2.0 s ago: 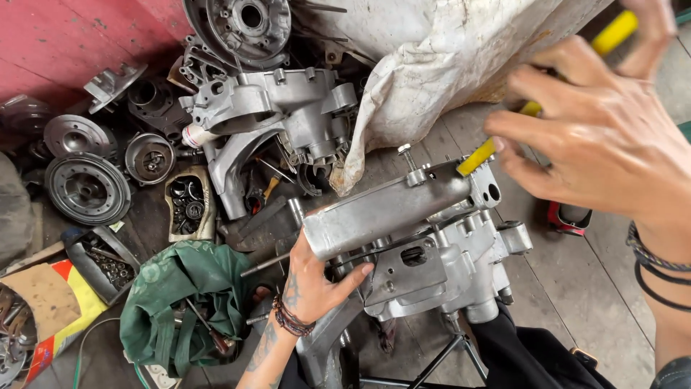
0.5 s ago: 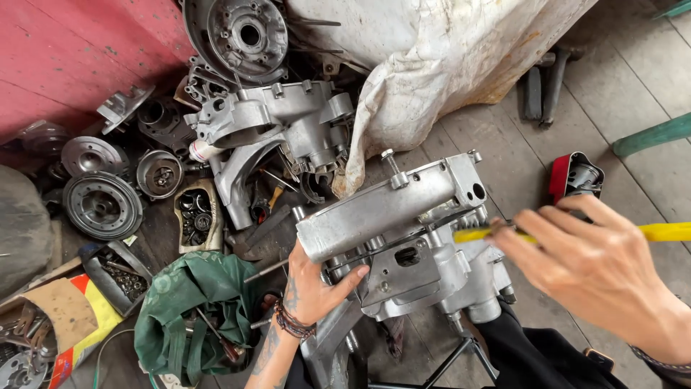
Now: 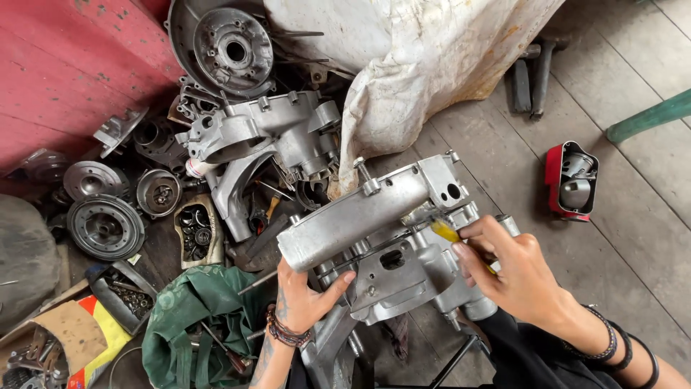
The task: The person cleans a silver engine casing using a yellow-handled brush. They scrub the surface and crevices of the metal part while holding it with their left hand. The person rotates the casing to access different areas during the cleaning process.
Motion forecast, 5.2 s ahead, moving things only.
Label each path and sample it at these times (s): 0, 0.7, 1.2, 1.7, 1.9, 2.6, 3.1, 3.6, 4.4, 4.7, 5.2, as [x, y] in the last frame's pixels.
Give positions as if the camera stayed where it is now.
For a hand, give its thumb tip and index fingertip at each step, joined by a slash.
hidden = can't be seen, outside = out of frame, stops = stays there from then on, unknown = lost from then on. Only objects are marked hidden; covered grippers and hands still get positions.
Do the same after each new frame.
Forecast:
yellow-handled wire brush: [475, 252] [488, 208] [517, 151] [504, 188] [508, 180] [479, 182] [488, 173] [511, 152] [485, 152] [481, 161] [517, 201]
silver engine casing assembly: [391, 246] [384, 247] [373, 243] [362, 240] [361, 244] [356, 247] [352, 251] [359, 250] [361, 252] [355, 253] [361, 253]
left hand: [350, 272]/[325, 238] [341, 274]/[312, 240] [318, 274]/[288, 243] [306, 264]/[272, 231] [303, 266]/[281, 243] [296, 270]/[268, 242] [292, 278]/[267, 256] [295, 277]/[270, 253] [295, 282]/[266, 251] [292, 278]/[268, 260] [300, 281]/[269, 249]
right hand: [458, 248]/[465, 249] [454, 218]/[455, 216] [502, 143]/[507, 150] [462, 174]/[475, 187] [466, 169]/[481, 180] [463, 173]/[480, 185] [465, 173]/[470, 181] [468, 153]/[482, 158] [462, 159]/[463, 163] [467, 177]/[466, 176] [467, 196]/[475, 204]

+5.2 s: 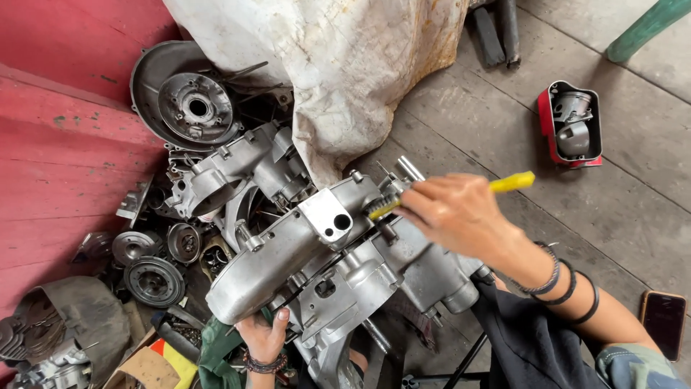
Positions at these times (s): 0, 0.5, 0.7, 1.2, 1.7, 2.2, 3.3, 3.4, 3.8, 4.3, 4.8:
yellow-handled wire brush: [447, 197] [448, 212] [446, 209] [444, 208] [435, 216] [436, 220] [441, 167] [445, 178] [443, 196] [439, 207] [444, 226]
left hand: [285, 310]/[257, 284] [287, 310]/[258, 283] [286, 309]/[258, 284] [291, 305]/[260, 279] [295, 303]/[264, 276] [289, 309]/[272, 288] [284, 314]/[256, 288] stops
right hand: [394, 204]/[408, 209] [400, 209]/[424, 216] [398, 209]/[421, 215] [397, 211]/[424, 215] [391, 219]/[421, 222] [392, 221]/[412, 222] [400, 195]/[423, 184] [403, 194]/[421, 190] [401, 203]/[423, 199] [401, 213]/[416, 213] [417, 222]/[401, 226]

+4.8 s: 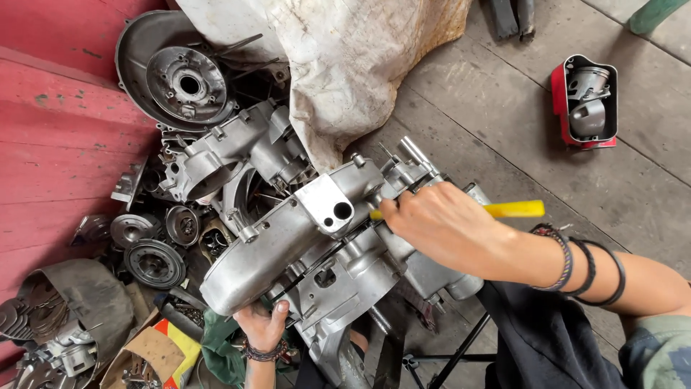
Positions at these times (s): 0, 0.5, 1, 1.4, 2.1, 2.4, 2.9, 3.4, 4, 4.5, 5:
yellow-handled wire brush: [451, 212] [455, 175] [408, 165] [415, 173] [445, 199] [423, 198] [445, 214] [441, 171] [448, 179] [424, 170] [424, 163]
left hand: [283, 302]/[255, 276] [285, 301]/[258, 275] [281, 305]/[248, 272] [255, 304]/[235, 291] [237, 310]/[242, 299] [235, 311]/[242, 303] [231, 311]/[242, 311] [241, 311]/[249, 302] [238, 313]/[245, 308] [231, 308]/[237, 301] [180, 342]/[148, 287]
right hand: [422, 208]/[405, 212] [396, 197]/[422, 190] [387, 211]/[363, 160] [384, 199]/[374, 163] [426, 211]/[420, 206] [402, 206]/[400, 213] [412, 218]/[412, 217] [412, 199]/[399, 210] [415, 204]/[413, 206] [410, 173]/[389, 167] [403, 164]/[383, 166]

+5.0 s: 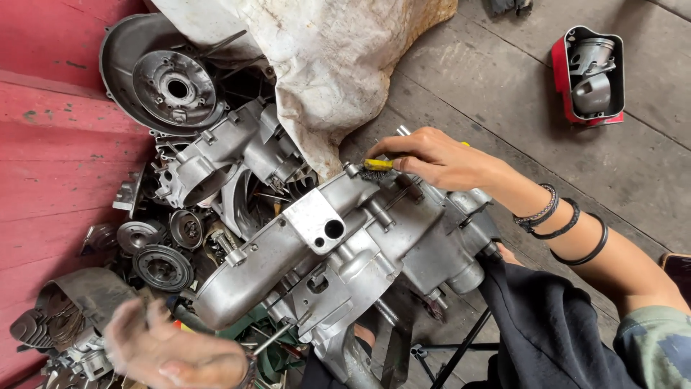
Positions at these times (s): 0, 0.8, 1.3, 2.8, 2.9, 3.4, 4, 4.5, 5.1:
yellow-handled wire brush: [416, 158] [442, 173] [439, 159] [416, 149] [415, 138] [419, 161] [452, 108] [423, 111] [444, 125]
left hand: [171, 360]/[137, 306] [334, 223]/[306, 184] stops
right hand: [393, 161]/[373, 164] [400, 204]/[409, 197] [392, 198]/[404, 194] [396, 192]/[406, 181] [395, 190]/[403, 180] [407, 203]/[411, 192] [418, 174]/[429, 159] [406, 175]/[414, 161] [416, 182]/[431, 166]

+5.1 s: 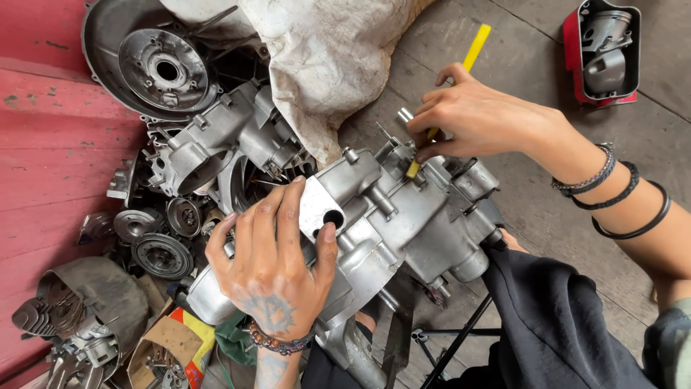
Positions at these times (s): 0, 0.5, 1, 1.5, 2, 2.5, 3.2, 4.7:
yellow-handled wire brush: [446, 106] [453, 139] [455, 106] [448, 95] [457, 93] [452, 117] [448, 101] [450, 122]
right hand: [416, 167]/[432, 150] [439, 179]/[443, 168] [412, 160]/[426, 145] [408, 158]/[426, 140] [412, 143]/[431, 128] [414, 166]/[428, 149] [406, 156]/[425, 137] [437, 154]/[436, 146]

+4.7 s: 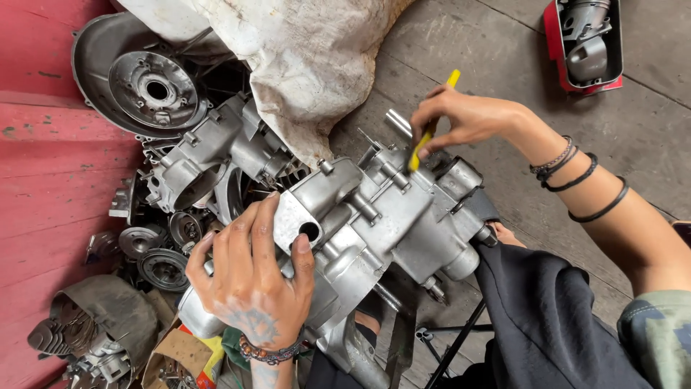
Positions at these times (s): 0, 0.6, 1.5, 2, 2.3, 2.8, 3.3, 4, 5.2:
yellow-handled wire brush: [433, 123] [377, 124] [431, 109] [455, 102] [442, 112] [441, 103] [438, 124] [435, 138] [419, 188]
right hand: [422, 156]/[421, 148] [420, 151]/[411, 155] [414, 141]/[424, 139] [435, 136]/[436, 136] [427, 155]/[431, 150] [425, 160]/[433, 149] [425, 163]/[428, 155] [424, 184]/[436, 158] [392, 238]/[404, 215]

